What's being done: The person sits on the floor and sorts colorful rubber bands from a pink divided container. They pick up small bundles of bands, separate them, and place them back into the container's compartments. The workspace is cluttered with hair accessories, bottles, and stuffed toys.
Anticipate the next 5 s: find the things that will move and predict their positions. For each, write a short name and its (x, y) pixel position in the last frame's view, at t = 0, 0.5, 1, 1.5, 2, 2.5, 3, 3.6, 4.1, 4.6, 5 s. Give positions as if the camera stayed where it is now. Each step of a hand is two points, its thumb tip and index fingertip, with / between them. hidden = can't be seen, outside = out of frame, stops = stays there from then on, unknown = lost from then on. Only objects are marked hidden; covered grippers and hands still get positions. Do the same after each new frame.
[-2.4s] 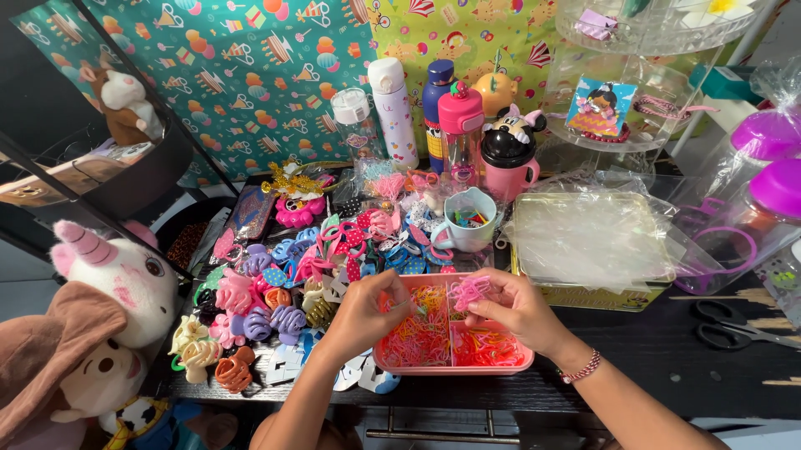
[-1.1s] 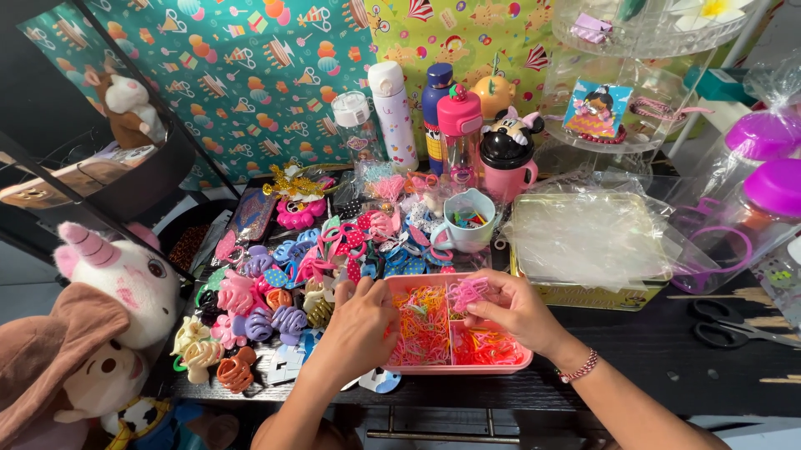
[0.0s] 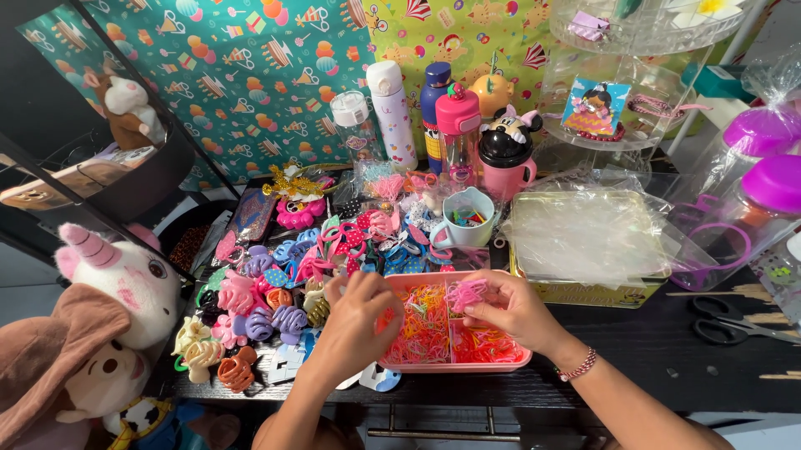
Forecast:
left hand: (400, 312)/(396, 317) (430, 258)/(426, 258) (391, 263)/(403, 259) (410, 300)/(404, 300) (402, 267)/(401, 267) (439, 260)/(444, 261) (420, 314)/(425, 317) (415, 312)/(414, 310) (417, 268)/(415, 267) (398, 271)/(407, 261) (427, 319)/(422, 318)

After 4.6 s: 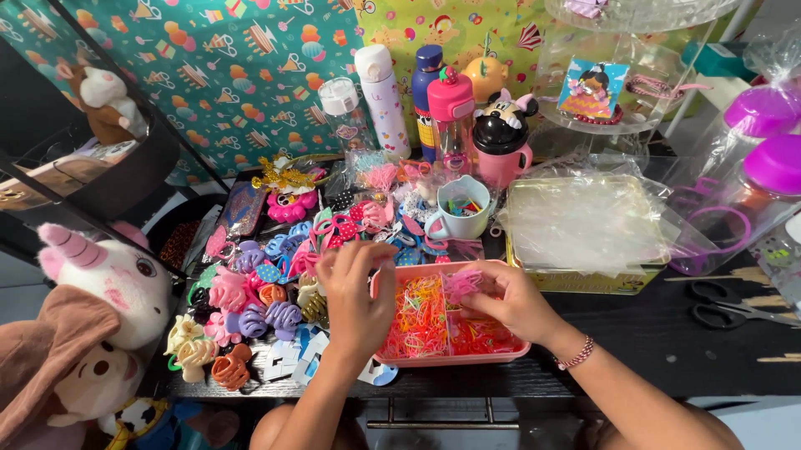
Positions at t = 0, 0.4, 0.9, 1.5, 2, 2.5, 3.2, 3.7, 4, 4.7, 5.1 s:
left hand: (390, 265)/(398, 254) (422, 311)/(417, 311) (395, 270)/(400, 268) (435, 258)/(446, 257) (403, 313)/(405, 303) (405, 339)/(417, 322) (410, 313)/(414, 285) (409, 314)/(426, 301) (405, 308)/(425, 283) (458, 339)/(451, 325) (438, 334)/(447, 329)
right hand: (459, 298)/(449, 279) (461, 301)/(450, 282) (459, 299)/(448, 281) (460, 300)/(451, 281) (471, 288)/(463, 271) (471, 292)/(464, 280) (473, 295)/(466, 283) (474, 297)/(466, 282) (474, 296)/(465, 278) (471, 293)/(465, 283) (469, 293)/(463, 285)

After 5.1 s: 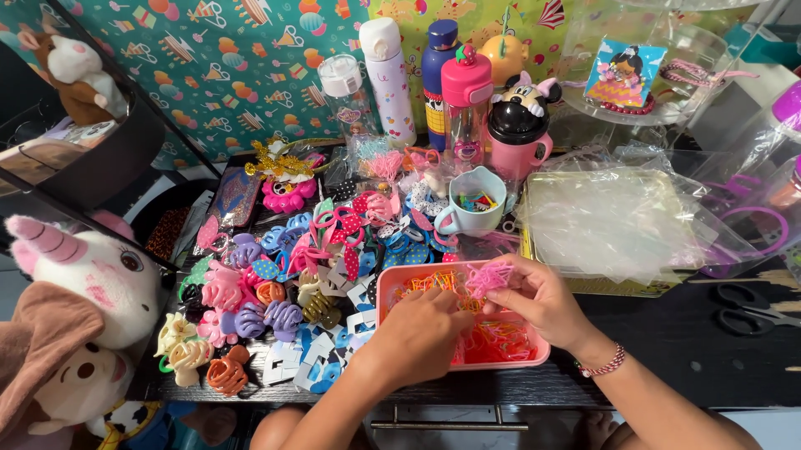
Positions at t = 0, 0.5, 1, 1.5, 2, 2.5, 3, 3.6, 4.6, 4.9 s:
bundle of pink rubber bands: (489, 278) (489, 277) (485, 284) (504, 270) (506, 269) (503, 267) stops
left hand: (452, 335)/(461, 330) (425, 308)/(435, 315) (458, 261)/(462, 263) (460, 303)/(467, 300) (495, 330)/(502, 324) (479, 332)/(476, 326) (458, 278)/(454, 278) (469, 261)/(478, 252) (444, 327)/(450, 315) (443, 318)/(443, 315)
right hand: (487, 294)/(481, 285) (487, 294)/(483, 287) (479, 301)/(471, 283) (500, 287)/(494, 280) (502, 285)/(500, 279) (499, 282)/(496, 269) (496, 282)/(492, 269) (498, 283)/(495, 268) (498, 286)/(496, 279) (498, 287)/(495, 278)

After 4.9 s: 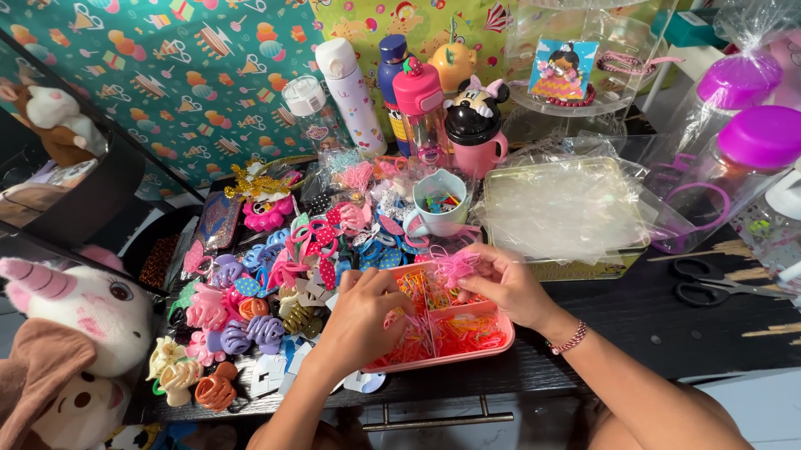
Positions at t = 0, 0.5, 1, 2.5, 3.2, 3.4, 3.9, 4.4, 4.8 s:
bundle of pink rubber bands: (457, 266) (454, 267) (456, 265) (457, 258) (453, 263) (453, 265) (453, 268) (426, 281) (399, 273)
left hand: (409, 317)/(409, 314) (409, 264)/(404, 264) (433, 239)/(428, 233) (439, 301)/(435, 293) (408, 295)/(410, 288) (403, 270)/(403, 264) (422, 247)/(432, 235) (436, 296)/(445, 269) (408, 284)/(422, 245)
right hand: (458, 283)/(454, 274) (458, 280)/(454, 268) (458, 280)/(453, 264) (464, 269)/(460, 263) (462, 273)/(459, 265) (463, 274)/(456, 267) (464, 276)/(457, 269) (438, 294)/(429, 295) (416, 267)/(414, 273)

